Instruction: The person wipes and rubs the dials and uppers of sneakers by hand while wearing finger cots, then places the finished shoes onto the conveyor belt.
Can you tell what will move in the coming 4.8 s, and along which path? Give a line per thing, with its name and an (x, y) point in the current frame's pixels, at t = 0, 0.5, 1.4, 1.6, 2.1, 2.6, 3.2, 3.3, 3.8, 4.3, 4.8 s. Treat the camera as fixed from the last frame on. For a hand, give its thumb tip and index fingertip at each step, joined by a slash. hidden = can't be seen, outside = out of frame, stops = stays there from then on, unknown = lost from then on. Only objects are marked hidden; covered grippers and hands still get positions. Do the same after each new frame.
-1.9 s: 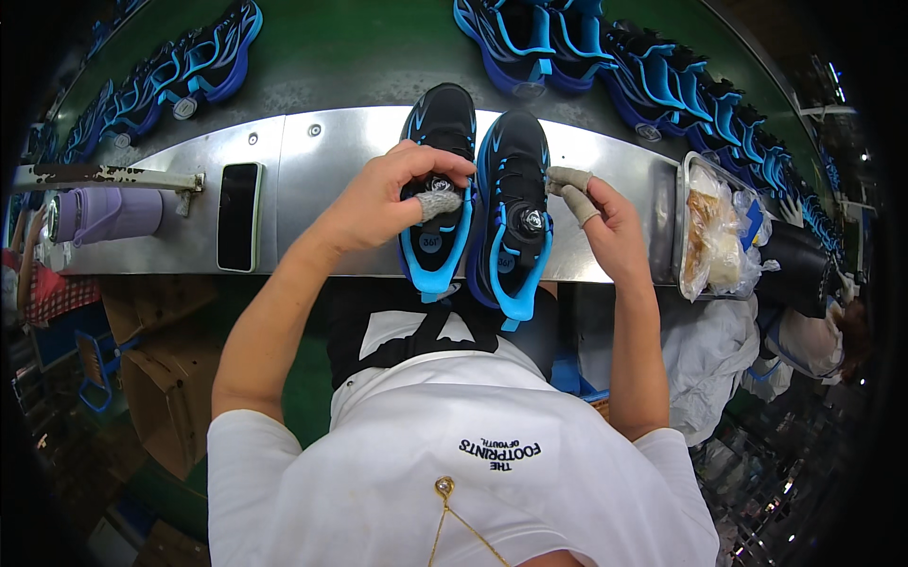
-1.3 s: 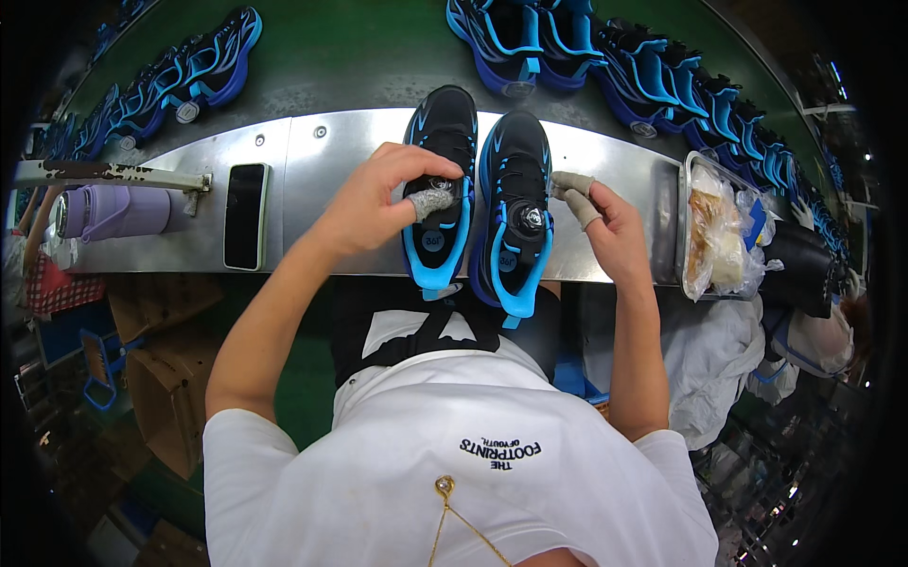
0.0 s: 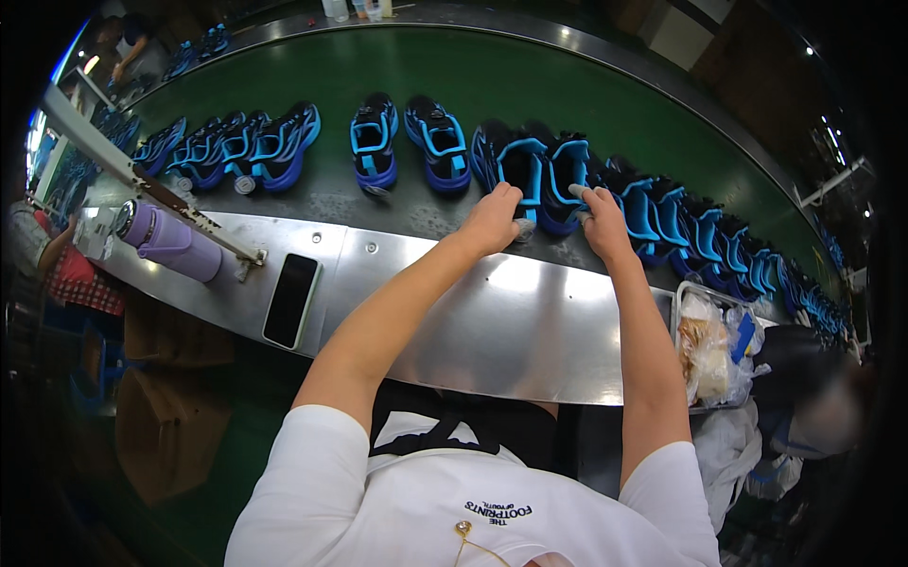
black and blue sneaker: (508, 173) (500, 282) (488, 343) (486, 350) (490, 354) (494, 340) (503, 353) (504, 353) (509, 354) (516, 356) (522, 355)
black and blue sneaker: (565, 181) (552, 206) (562, 346) (562, 360) (555, 362) (548, 355) (551, 367) (551, 365) (557, 366) (564, 366) (568, 368)
left hand: (525, 226)/(515, 204) (515, 314)/(493, 308) (460, 380)/(453, 361) (455, 360)/(487, 321) (471, 369)/(505, 340) (468, 385)/(491, 369) (490, 386)/(497, 380) (488, 381)/(500, 374) (493, 371)/(496, 352) (506, 380)/(510, 361) (500, 388)/(512, 371)
right hand: (581, 216)/(573, 188) (588, 263)/(583, 241) (597, 426)/(584, 413) (595, 435)/(589, 398) (570, 369)/(569, 331) (541, 393)/(537, 371) (540, 401)/(536, 382) (541, 403)/(532, 387) (544, 399)/(538, 380) (552, 396)/(550, 375) (558, 397)/(558, 376)

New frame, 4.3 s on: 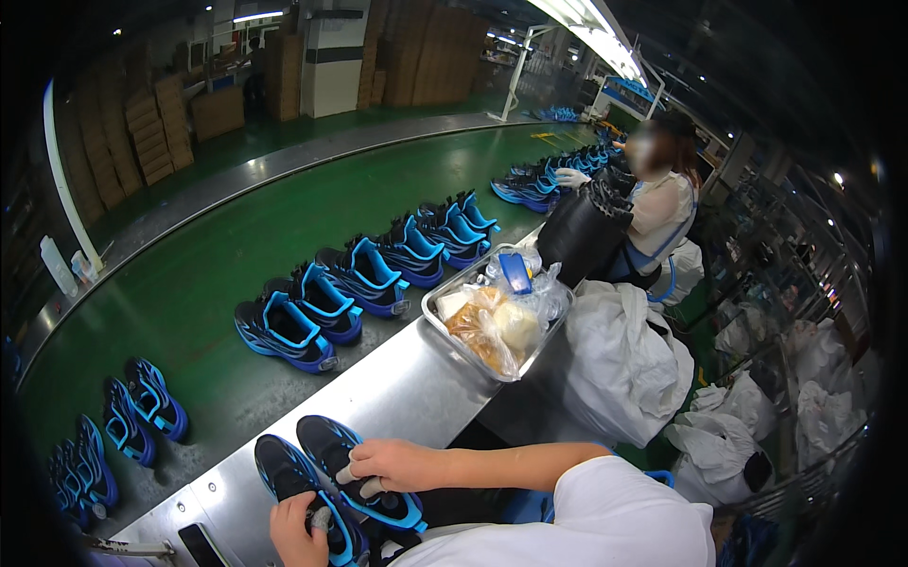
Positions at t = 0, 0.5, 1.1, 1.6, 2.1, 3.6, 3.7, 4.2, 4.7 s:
left hand: (325, 513)/(313, 499) (326, 521)/(319, 505) (323, 507)/(312, 483) (405, 511)/(407, 494) (396, 488)/(404, 476) (406, 493)/(415, 481) (367, 502)/(361, 486) (324, 508)/(307, 472) (327, 507)/(311, 476)
right hand: (367, 494)/(349, 483) (372, 490)/(354, 480) (377, 484)/(347, 471) (380, 477)/(340, 454) (389, 477)/(350, 460) (377, 479)/(353, 457) (378, 466)/(358, 440) (362, 439)/(344, 429) (298, 452)/(276, 433)

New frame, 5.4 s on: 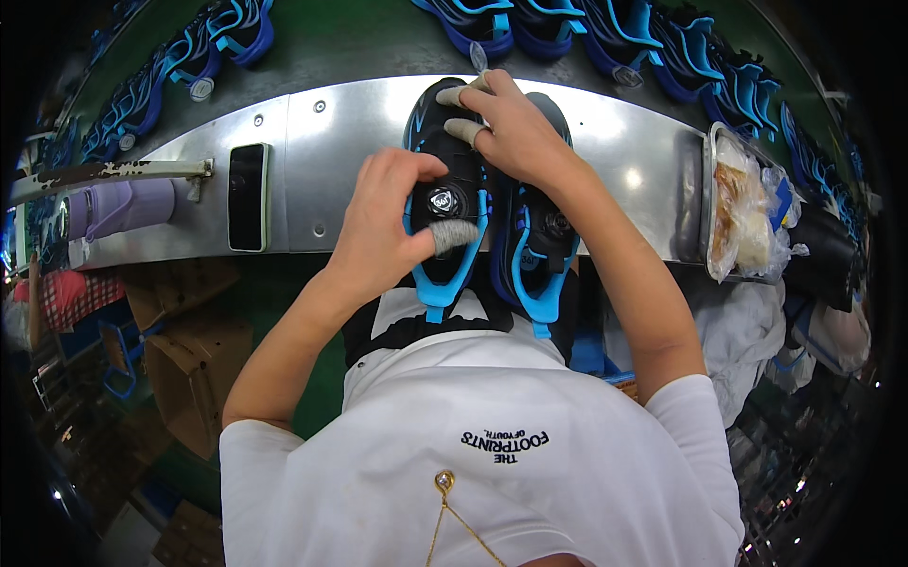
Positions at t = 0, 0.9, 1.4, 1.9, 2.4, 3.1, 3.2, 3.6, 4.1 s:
black and blue sneaker: (445, 196) (441, 195) (439, 190) (355, 184) (227, 29) stops
black and blue sneaker: (538, 213) (538, 213) (538, 213) (452, 185) outside stops
black and blue sneaker: (468, 26) (468, 26) (468, 26) (468, 26) (468, 26) (431, 162) (428, 169) (439, 175) (441, 170)
black and blue sneaker: (545, 26) (545, 26) (545, 26) (545, 26) (545, 26) (518, 155) (516, 162) (521, 170) (531, 168)
left hand: (445, 219)/(450, 168) (446, 224)/(459, 174) (447, 284)/(463, 238) (412, 253)/(404, 206) (406, 15)/outside (427, 286)/(441, 261) (410, 265)/(423, 236) (425, 170)/(441, 127) (431, 215)/(469, 193)
right hand: (453, 129)/(444, 97) (452, 130)/(443, 97) (529, 102)/(519, 85) (587, 120)/(573, 107) (528, 34)/outside (535, 287)/(522, 259) (559, 257)/(546, 213) (558, 154)/(538, 109) (562, 204)/(536, 158)

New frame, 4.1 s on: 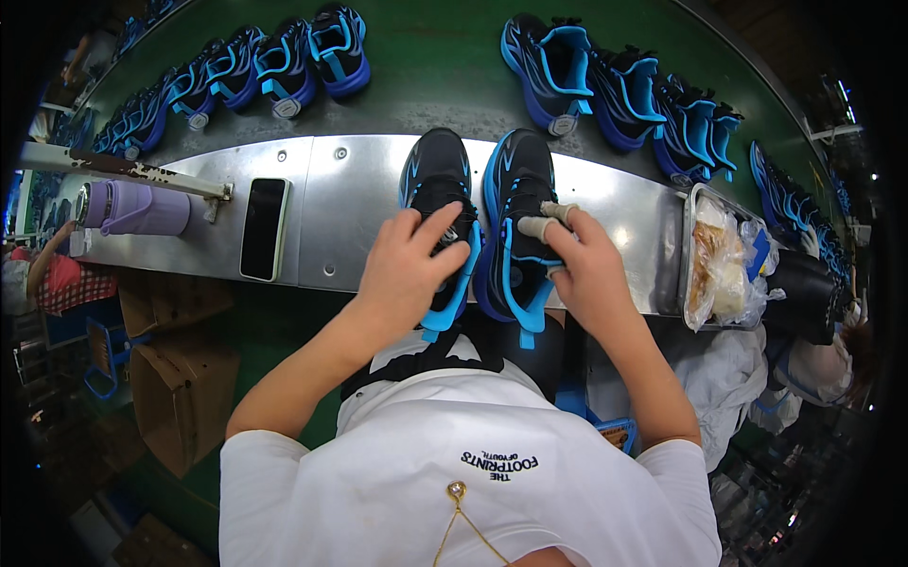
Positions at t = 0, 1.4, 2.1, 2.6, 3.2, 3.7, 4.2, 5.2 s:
black and blue sneaker: (519, 230) (526, 244) (527, 243) stops
left hand: (428, 267)/(463, 249) (471, 252)/(487, 218) (448, 257)/(468, 218) (447, 253)/(465, 215) (436, 248)/(456, 214) (523, 300)/(530, 291) (526, 283)/(539, 275) (458, 255)/(465, 220)
right hand: (545, 262)/(524, 221) (534, 265)/(521, 225) (528, 274)/(517, 225) (531, 258)/(533, 217) (529, 256)/(526, 207) (538, 263)/(530, 222) (536, 261)/(530, 216) (568, 223)/(561, 192)

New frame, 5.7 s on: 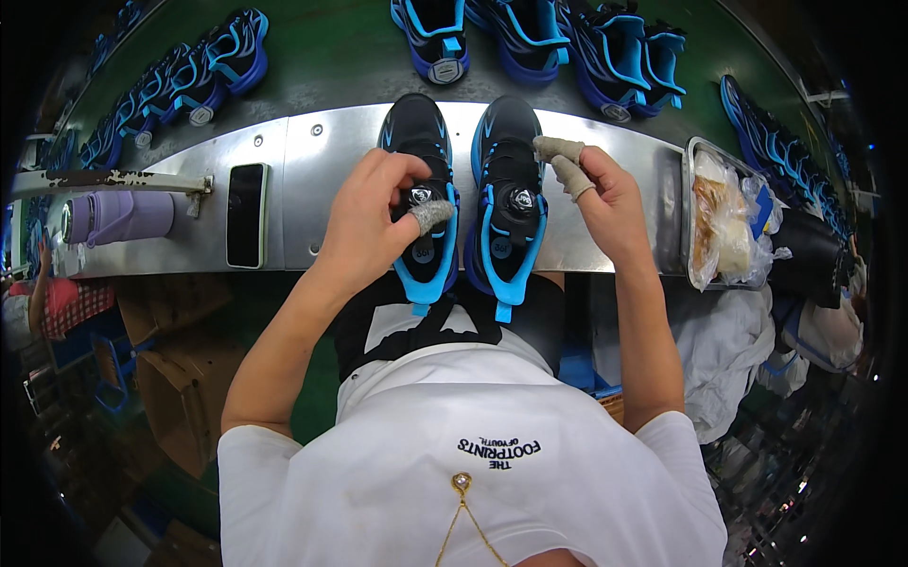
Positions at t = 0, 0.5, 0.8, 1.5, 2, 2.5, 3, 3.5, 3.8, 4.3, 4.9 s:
black and blue sneaker: (420, 201) (407, 202) (392, 203) (393, 201) (418, 193) (247, 79) (205, 68) stops
black and blue sneaker: (508, 203) (499, 203) (496, 200) (496, 200) (503, 202) (316, 57) (262, 43) stops
black and blue sneaker: (431, 35) (431, 35) (431, 35) (431, 35) (431, 35) (431, 35) (394, 28) (416, 182) (421, 197) stops
black and blue sneaker: (521, 38) (521, 38) (521, 38) (521, 38) (521, 38) (521, 38) (481, 25) (500, 177) (501, 190) stops
left hand: (422, 213)/(429, 170) (425, 221)/(433, 182) (395, 240)/(403, 223) (414, 255)/(435, 237) (465, 302)/(494, 257) (307, 92)/(294, 75) (424, 58)/(410, 50) (431, 294)/(418, 255) (409, 188)/(415, 143) (406, 213)/(443, 186) (424, 230)/(445, 207)
right hand: (558, 165)/(543, 147) (528, 158)/(511, 138) (436, 214)/(395, 176) (408, 213)/(398, 177) (525, 225)/(511, 170) (560, 154)/(553, 123) (497, 59)/(484, 34) (529, 283)/(519, 257) (529, 177)/(513, 132) (524, 216)/(501, 177) (503, 232)/(489, 202)

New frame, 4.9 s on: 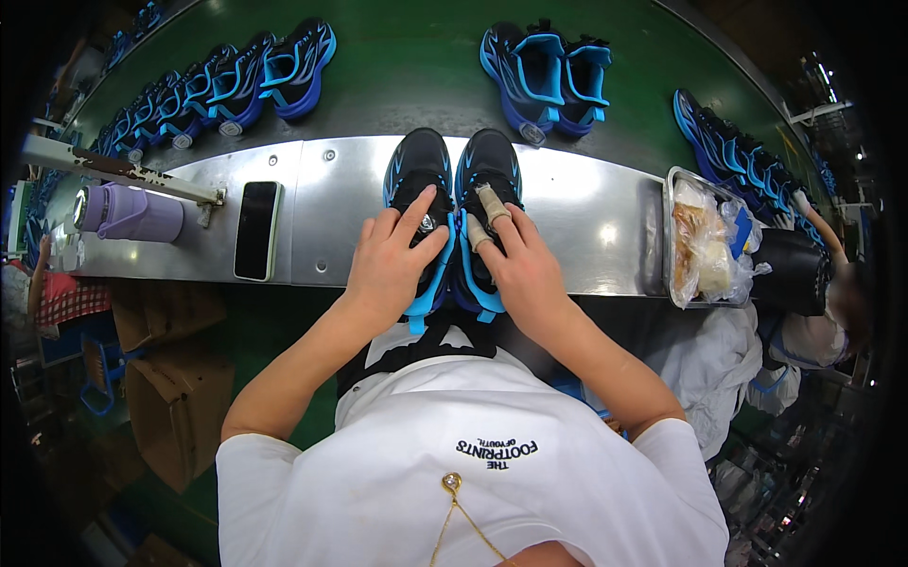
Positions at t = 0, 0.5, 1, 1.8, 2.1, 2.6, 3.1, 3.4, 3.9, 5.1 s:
left hand: (420, 255)/(439, 234) (416, 244)/(436, 219) (414, 246)/(436, 222) (409, 250)/(433, 213) (430, 237)/(432, 212) (423, 242)/(438, 211) (425, 238)/(437, 202) (446, 261)/(467, 236) (491, 277)/(505, 266) (494, 270)/(510, 264)
right hand: (492, 258)/(480, 230) (498, 243)/(486, 224) (500, 242)/(496, 211) (508, 247)/(496, 206) (497, 228)/(483, 199) (490, 249)/(484, 215) (496, 241)/(484, 197) (493, 244)/(486, 196) (502, 248)/(485, 203) (503, 244)/(487, 199)

